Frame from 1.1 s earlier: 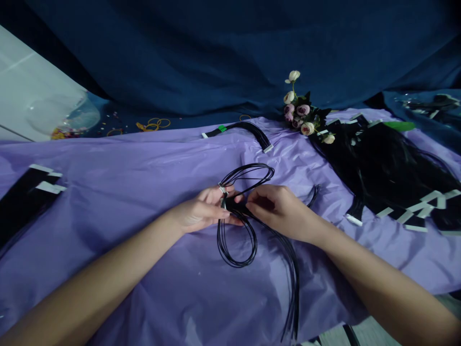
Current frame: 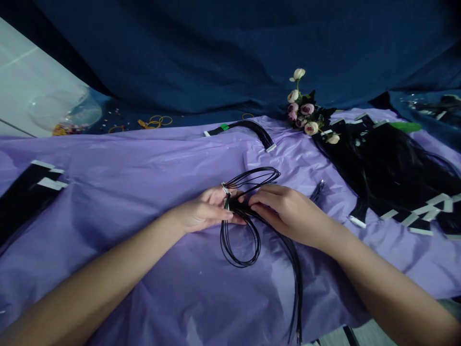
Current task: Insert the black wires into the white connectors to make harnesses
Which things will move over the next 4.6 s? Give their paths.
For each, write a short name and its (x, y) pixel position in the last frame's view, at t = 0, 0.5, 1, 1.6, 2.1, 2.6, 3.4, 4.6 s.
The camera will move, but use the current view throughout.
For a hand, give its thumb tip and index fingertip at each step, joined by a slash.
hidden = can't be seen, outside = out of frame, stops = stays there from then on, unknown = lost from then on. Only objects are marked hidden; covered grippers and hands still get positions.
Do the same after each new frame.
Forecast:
right hand: (255, 207)/(248, 207) (255, 200)/(252, 203) (328, 186)/(318, 194) (360, 140)/(342, 141) (249, 197)/(244, 196) (247, 194)/(245, 194) (238, 194)/(235, 192) (267, 198)/(261, 181)

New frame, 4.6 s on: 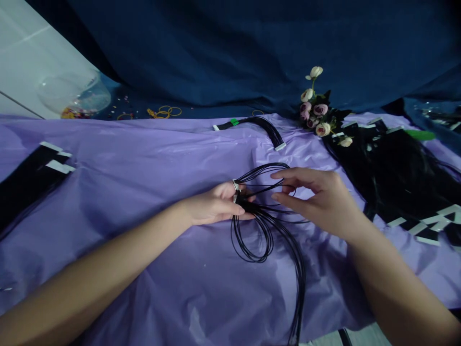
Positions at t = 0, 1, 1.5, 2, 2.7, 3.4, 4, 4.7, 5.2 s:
right hand: (277, 195)/(273, 178) (291, 192)/(312, 184) (262, 208)/(264, 215) (317, 168)/(305, 175) (291, 191)/(290, 184) (256, 198)/(253, 194) (254, 194)/(250, 196) (251, 196)/(253, 211) (252, 192)/(254, 190)

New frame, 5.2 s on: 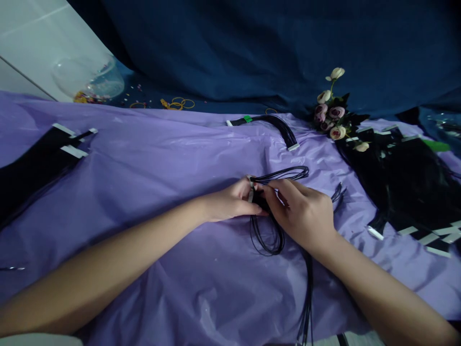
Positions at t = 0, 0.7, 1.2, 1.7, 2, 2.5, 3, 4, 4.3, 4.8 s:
black wire harness with white connectors: (263, 204) (263, 205) (265, 202) (267, 205) (266, 204) (269, 205) (267, 205) (271, 200) stops
left hand: (268, 215)/(270, 194) (270, 217)/(268, 198) (263, 210)/(265, 190) (262, 209)/(265, 189) (260, 209)/(265, 186) (263, 213)/(276, 191) (263, 212)/(273, 193) (263, 207)/(271, 185) (262, 208)/(267, 185) (260, 207)/(268, 184)
right hand: (270, 189)/(270, 188) (265, 187)/(258, 185) (299, 199)/(304, 188) (305, 173)/(307, 178) (300, 187)/(303, 190) (282, 210)/(277, 210) (281, 205)/(277, 212) (322, 204)/(321, 199) outside/(440, 198) outside/(426, 148)

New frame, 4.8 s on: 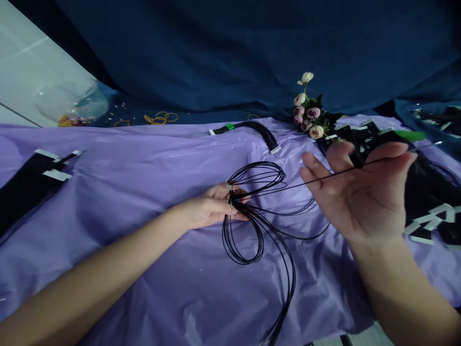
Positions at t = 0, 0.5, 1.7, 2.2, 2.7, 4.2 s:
left hand: (238, 215)/(246, 191) (240, 215)/(245, 195) (241, 219)/(248, 200) (242, 222)/(249, 202) (243, 221)/(242, 202) (241, 217)/(249, 195)
right hand: (397, 141)/(364, 150) (265, 208)/(255, 205) (256, 190)/(252, 189) (248, 198)/(248, 195) (241, 193)/(243, 194) (253, 211)/(250, 210)

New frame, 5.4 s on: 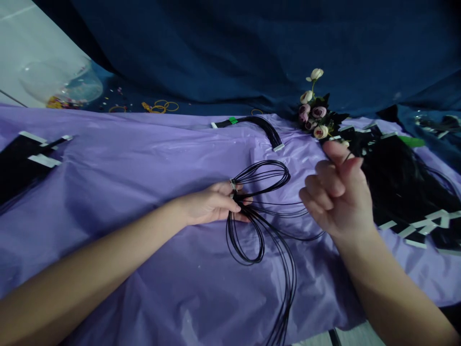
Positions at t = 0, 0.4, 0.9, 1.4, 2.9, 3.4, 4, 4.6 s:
left hand: (241, 213)/(246, 193) (246, 213)/(254, 194) (245, 213)/(249, 199) (247, 217)/(257, 199) (249, 213)/(246, 197) (250, 209)/(254, 188) (246, 196)/(253, 183) (244, 194)/(253, 188)
right hand: (343, 158)/(325, 147) (261, 199)/(261, 208) (258, 197)/(261, 208) (258, 202)/(264, 209) (249, 191)/(243, 188) (253, 180)/(253, 170) (270, 182)/(268, 169) (265, 193)/(267, 195)

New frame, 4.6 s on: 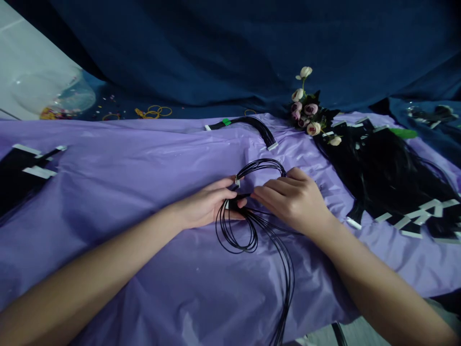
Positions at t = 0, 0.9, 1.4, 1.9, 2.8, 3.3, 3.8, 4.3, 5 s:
left hand: (238, 195)/(247, 188) (236, 194)/(248, 178) (237, 194)/(247, 179) (237, 196)/(248, 181) (241, 200)/(248, 192) (243, 201)/(251, 191) (244, 202)/(250, 191) (244, 206)/(253, 188) (240, 196)/(245, 188)
right hand: (259, 193)/(261, 195) (253, 202)/(251, 203) (270, 204)/(268, 205) (345, 151)/(327, 175) (270, 191)/(266, 196) (267, 192)/(264, 195) (257, 191)/(254, 187) (249, 190)/(250, 189) (262, 207)/(256, 200)

